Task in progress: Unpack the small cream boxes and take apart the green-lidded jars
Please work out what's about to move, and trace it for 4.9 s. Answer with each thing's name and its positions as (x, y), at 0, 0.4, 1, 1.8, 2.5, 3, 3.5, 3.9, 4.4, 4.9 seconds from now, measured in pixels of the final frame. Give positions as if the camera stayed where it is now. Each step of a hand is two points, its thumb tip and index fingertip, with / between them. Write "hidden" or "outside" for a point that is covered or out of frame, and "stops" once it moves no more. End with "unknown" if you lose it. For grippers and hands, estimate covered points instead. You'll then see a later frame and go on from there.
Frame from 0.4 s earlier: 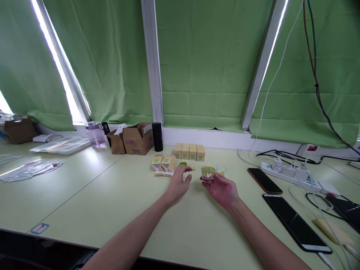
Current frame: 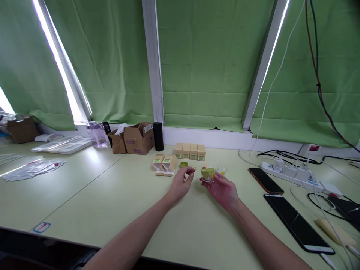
green jar lid: (207, 173) (202, 176) (199, 178) (198, 178) (185, 169) (185, 169) (185, 169) (186, 170) (188, 170) (192, 175)
clear plastic jar: (208, 178) (207, 180) (204, 180) (204, 180) (207, 176) (231, 168) (228, 169) stops
small white jar insert: hidden hidden hidden hidden (190, 169) (190, 169) (190, 170) (190, 170) (193, 171) (196, 176)
left hand: (193, 174)/(194, 173) (197, 174)/(197, 172) (196, 173)/(193, 174) (195, 173)/(193, 176) (184, 164)/(181, 169) (184, 164)/(180, 169) (184, 164)/(181, 169) (184, 165)/(181, 169) (187, 168)/(183, 172) (191, 174)/(187, 176)
right hand: (214, 175)/(206, 171) (206, 182)/(207, 168) (199, 186)/(204, 169) (198, 185)/(203, 170) (206, 181)/(207, 168) (235, 172)/(229, 164) (226, 175)/(223, 165) (223, 171)/(220, 164) (213, 166)/(208, 158) (200, 181)/(192, 174)

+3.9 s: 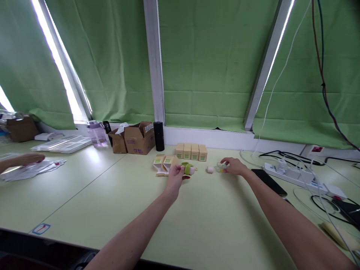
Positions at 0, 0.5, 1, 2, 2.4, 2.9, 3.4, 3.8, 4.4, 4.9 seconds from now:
green jar lid: (187, 170) (190, 171) (194, 176) (206, 171) (199, 173) stops
small white jar insert: (192, 171) (194, 171) (198, 177) (203, 175) (204, 175) (201, 177) (201, 178) (201, 178) (203, 177) (203, 175)
left hand: (186, 165)/(182, 170) (189, 168)/(185, 172) (193, 175)/(189, 177) (190, 167)/(188, 175) (194, 173)/(194, 168) (199, 178)/(200, 172) (199, 180)/(201, 174) (197, 180)/(202, 176) (198, 184)/(201, 173) (204, 180)/(202, 173)
right hand: (225, 171)/(221, 164) (215, 167)/(210, 159) (201, 182)/(194, 175) (211, 171)/(208, 171) (204, 177)/(203, 172) (204, 181)/(199, 172) (202, 182)/(198, 173) (202, 181)/(198, 175) (203, 180)/(200, 175) (203, 177)/(201, 175)

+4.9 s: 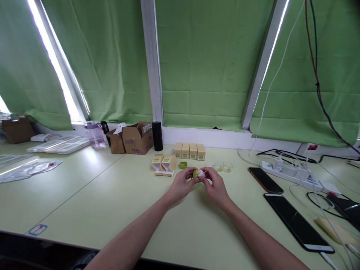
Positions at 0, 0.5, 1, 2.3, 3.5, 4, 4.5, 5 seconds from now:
green jar lid: (196, 174) (194, 171) (189, 166) (188, 166) (189, 166) (189, 166) (190, 166) (192, 169)
small white jar insert: (201, 174) (210, 167) (213, 166) (200, 166) stops
left hand: (202, 179)/(200, 172) (196, 175)/(193, 167) (191, 169)/(187, 162) (189, 169)/(187, 163) (190, 169)/(187, 162) (190, 169)/(187, 162) (192, 170)/(187, 162) (194, 176)/(189, 166)
right hand: (201, 175)/(199, 173) (213, 166)/(209, 165) (213, 166)/(213, 162) (205, 169)/(201, 164) (206, 170)/(204, 162) (205, 167)/(203, 163) (205, 173)/(201, 171) (197, 181)/(199, 171)

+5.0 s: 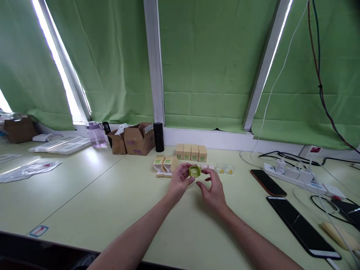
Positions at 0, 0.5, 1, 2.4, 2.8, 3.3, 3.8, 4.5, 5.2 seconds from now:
green jar lid: (195, 171) (202, 175) (204, 175) (205, 177) (204, 176) stops
left hand: (197, 178)/(191, 167) (206, 184)/(195, 175) (202, 179)/(195, 169) (198, 178)/(199, 173) (198, 177)/(199, 174) (197, 177)/(198, 176) (197, 177)/(198, 177) (197, 177)/(198, 176) (199, 181)/(198, 168)

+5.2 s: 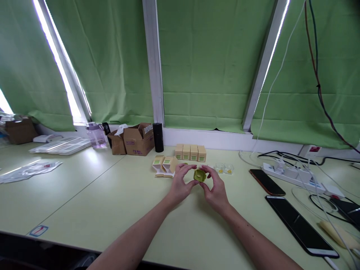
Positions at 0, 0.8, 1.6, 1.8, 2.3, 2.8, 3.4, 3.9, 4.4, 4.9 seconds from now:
green jar lid: (200, 175) (198, 178) (200, 179) (200, 179) (199, 178) (199, 177) (199, 176) (182, 164) stops
tiny yellow-green plastic clip: hidden hidden hidden hidden hidden hidden (198, 178) (201, 171) (197, 170) (195, 169)
left hand: (198, 181)/(197, 168) (197, 182)/(200, 173) (197, 182)/(202, 173) (196, 181)/(201, 173) (196, 181)/(200, 172) (195, 180)/(199, 171) (194, 178)/(197, 169) (183, 169)/(179, 160) stops
right hand: (202, 181)/(202, 167) (205, 179)/(199, 175) (206, 178)/(202, 183) (205, 178)/(202, 183) (204, 178)/(201, 183) (204, 178)/(202, 183) (204, 179)/(201, 183) (205, 172)/(202, 173) (195, 167)/(192, 169) (198, 171)/(196, 171)

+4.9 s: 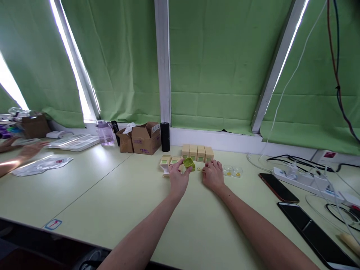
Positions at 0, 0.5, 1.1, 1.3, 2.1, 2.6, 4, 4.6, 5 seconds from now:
green jar lid: (188, 163) (189, 162) (190, 161) (189, 164) (184, 158) (185, 156) (187, 167) stops
left hand: (190, 167)/(185, 159) (191, 168)/(185, 160) (188, 162)/(188, 165) (187, 162)/(188, 167) (185, 160)/(184, 164) (185, 161)/(185, 162) (185, 170)/(186, 169) (179, 170)/(185, 161) (187, 171)/(191, 162)
right hand: (206, 172)/(203, 172) (206, 169)/(203, 169) (203, 168)/(200, 170) (203, 168)/(201, 170) (200, 185)/(196, 182) (193, 178)/(188, 171) (196, 178)/(190, 172) (199, 174)/(194, 170) (213, 168)/(211, 161)

